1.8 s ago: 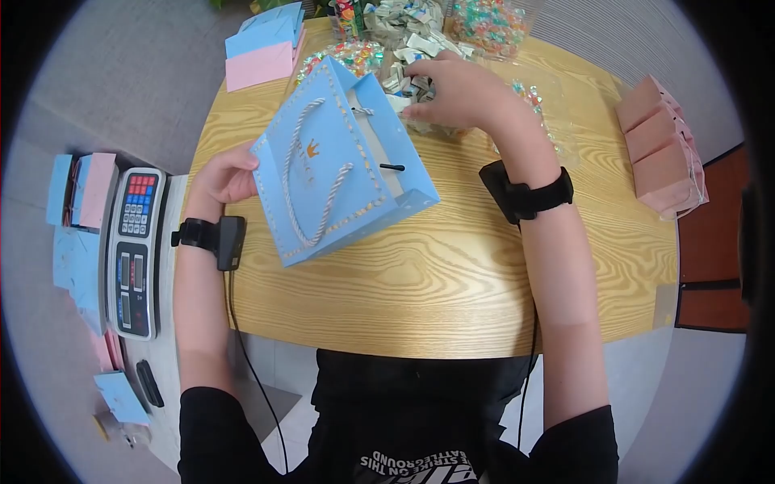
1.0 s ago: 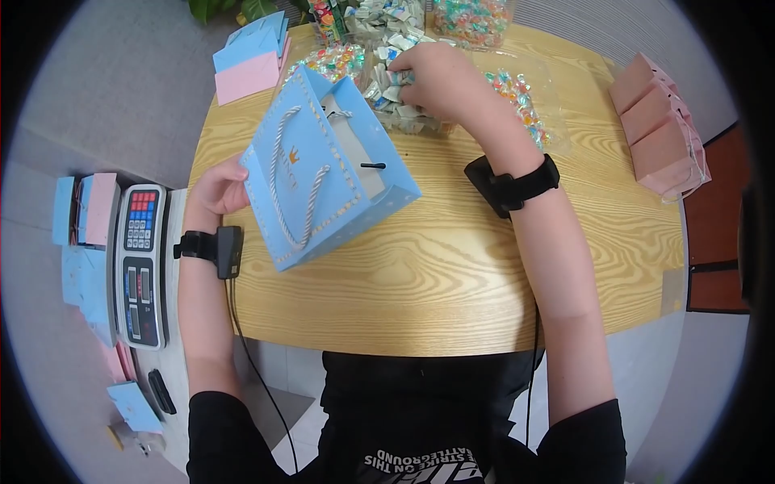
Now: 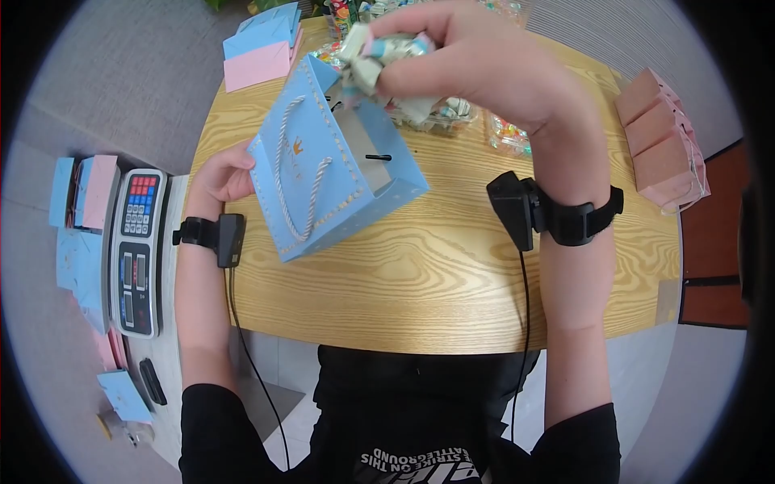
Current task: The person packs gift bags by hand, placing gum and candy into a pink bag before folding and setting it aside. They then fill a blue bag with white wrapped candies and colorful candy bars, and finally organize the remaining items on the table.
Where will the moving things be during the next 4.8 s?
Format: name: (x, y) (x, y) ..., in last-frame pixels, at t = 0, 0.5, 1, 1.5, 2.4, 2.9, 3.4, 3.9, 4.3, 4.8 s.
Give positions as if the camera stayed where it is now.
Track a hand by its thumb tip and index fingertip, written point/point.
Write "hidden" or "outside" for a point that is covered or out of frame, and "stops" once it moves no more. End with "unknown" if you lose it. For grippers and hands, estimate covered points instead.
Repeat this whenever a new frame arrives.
handful of white wrapped candies: (385, 63) (338, 124) hidden hidden hidden hidden hidden hidden hidden hidden
handful of white wrapped candies: hidden hidden hidden hidden (419, 58) (402, 21) hidden hidden hidden hidden
right hand: (390, 77)/(360, 64) (313, 153)/(314, 129) (370, 157)/(358, 132) (394, 102)/(398, 48) (419, 71)/(409, 51) (401, 45)/(393, 39) (309, 164)/(312, 144) (402, 76)/(389, 54) (422, 114)/(412, 68) (424, 114)/(407, 80)

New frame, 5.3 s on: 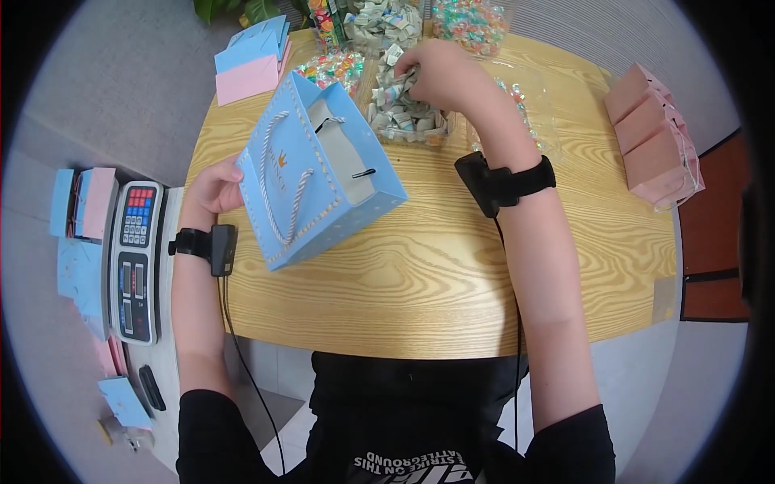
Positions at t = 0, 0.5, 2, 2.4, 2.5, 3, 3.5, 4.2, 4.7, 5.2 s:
handful of white wrapped candies: (406, 75) (406, 50) hidden hidden hidden hidden hidden hidden hidden hidden
single white wrapped candy: hidden hidden (458, 188) (452, 169) (450, 149) hidden hidden hidden hidden hidden
handful of white wrapped candies: hidden hidden hidden hidden hidden hidden (382, 107) (399, 62) (392, 56) (384, 50)
right hand: (419, 90)/(399, 73) (416, 59)/(402, 40) (465, 160)/(469, 140) (463, 171)/(459, 164) (460, 147)/(457, 139) (382, 125)/(394, 82) (396, 117)/(384, 87) (401, 83)/(390, 66) (400, 66)/(386, 55) (397, 60)/(379, 50)

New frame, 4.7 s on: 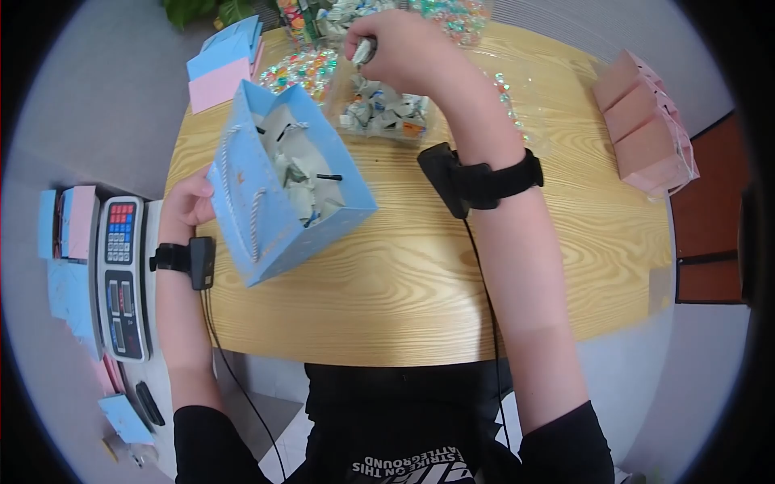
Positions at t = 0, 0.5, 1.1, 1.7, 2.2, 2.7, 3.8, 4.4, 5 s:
blue paper gift bag: (286, 181) (283, 181) (281, 199) (281, 196) (272, 193) (284, 191) (297, 176) (290, 178) (291, 177)
handful of white wrapped candies: (364, 51) (355, 45) (253, 110) hidden hidden hidden hidden hidden hidden
handful of white wrapped candies: hidden hidden hidden hidden hidden hidden (363, 102) (368, 75) (371, 47)
right hand: (373, 61)/(357, 50) (369, 54)/(349, 45) (247, 159)/(240, 132) (262, 170)/(221, 103) (304, 179)/(294, 167) (297, 166)/(290, 154) (367, 134)/(361, 80) (378, 96)/(358, 73) (369, 67)/(365, 40)

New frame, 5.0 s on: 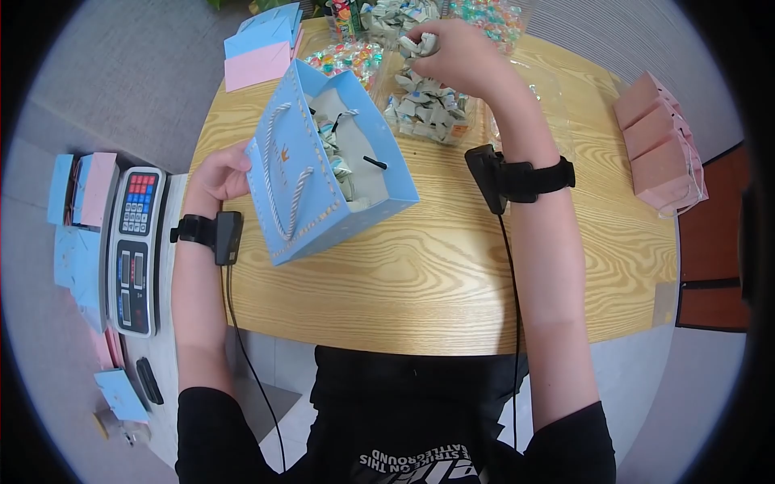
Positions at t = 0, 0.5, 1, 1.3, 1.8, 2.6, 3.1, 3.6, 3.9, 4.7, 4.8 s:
blue paper gift bag: (327, 162) (313, 177) (300, 170) (330, 165) (337, 166) (422, 155) (431, 152) (428, 158) (422, 161) (647, 227) (670, 230)
handful of white wrapped candies: (419, 46) (319, 108) hidden hidden hidden hidden hidden hidden hidden hidden hidden
left hand: (238, 164)/(281, 141) (233, 169)/(277, 145) (253, 203)/(283, 154) (287, 217)/(305, 153) (314, 172)/(296, 105) (377, 151)/(377, 116) (370, 134)/(367, 117) (408, 144)/(393, 120) (404, 140)/(408, 117) (668, 217)/(667, 186) (690, 220)/(690, 196)
right hand: (416, 65)/(413, 39) (308, 137)/(299, 111) (332, 167)/(336, 171) (346, 83)/(344, 80) (410, 172)/(378, 126) (490, 141)/(480, 83) (480, 145)/(477, 109) (468, 137)/(465, 112) (461, 142)/(452, 113) (685, 230)/(683, 206) (699, 235)/(698, 212)

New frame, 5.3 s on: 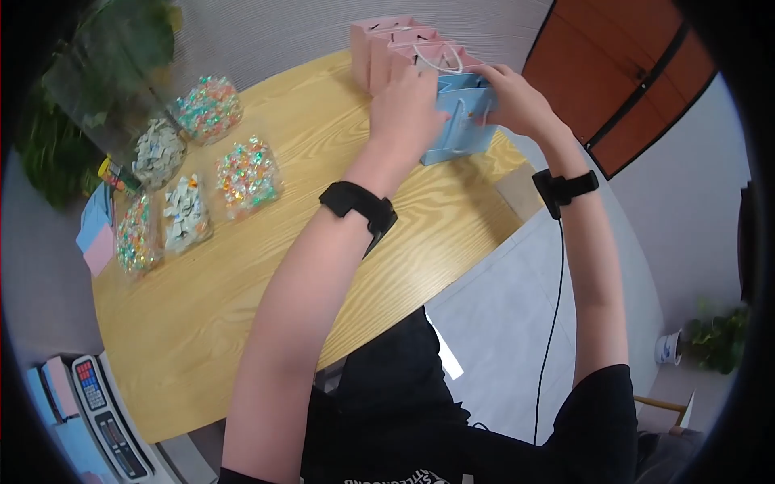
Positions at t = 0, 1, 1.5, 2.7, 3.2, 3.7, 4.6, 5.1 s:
blue paper gift bag: (94, 219) (94, 219) (94, 219) (98, 211) (88, 207) (53, 184) (138, 175) (107, 182)
left hand: (444, 111)/(431, 75) (206, 268)/(201, 261) (202, 310)/(200, 301) (83, 226)/(81, 211) (85, 229)/(80, 218) (55, 224)/(51, 210) (90, 210)/(80, 205) (58, 227)/(64, 209)
right hand: (484, 121)/(469, 72) (212, 270)/(203, 252) (215, 310)/(211, 299) (211, 309)/(210, 290) (211, 309)/(210, 293) (197, 305)/(201, 292) (113, 204)/(127, 174) (99, 219)/(125, 201)

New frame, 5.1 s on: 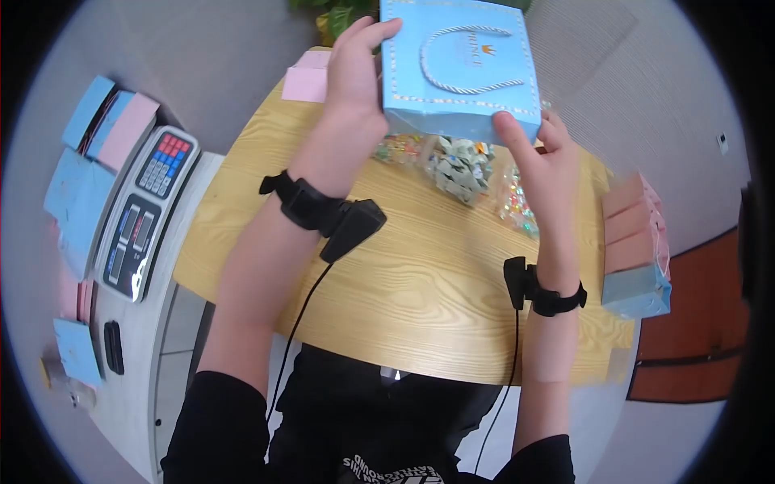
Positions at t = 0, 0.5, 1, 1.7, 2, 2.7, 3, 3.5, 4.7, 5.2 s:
blue paper gift bag: (459, 69) (443, 76) (464, 114) (350, 95) (253, 94) (279, 123) (279, 125) (291, 130) (298, 130) (273, 150)
handful of colorful wrapped candies: hidden hidden hidden hidden hidden (384, 113) (383, 115) (390, 108) (378, 79) (306, 134)
left hand: (383, 25)/(392, 21) (385, 20)/(403, 13) (432, 43)/(451, 31) (295, 28)/(316, 31) (210, 71)/(235, 67) (244, 106)/(261, 108) (244, 106)/(262, 109) (258, 107)/(273, 113) (261, 110)/(281, 118) (256, 118)/(269, 117)
right hand: (496, 114)/(505, 128) (517, 70)/(507, 62) (454, 123)/(453, 102) (389, 137)/(384, 108) (430, 84)/(425, 52) (371, 131)/(379, 105) (375, 128)/(380, 103) (381, 116)/(386, 100) (370, 91)/(374, 80) (310, 157)/(301, 132)

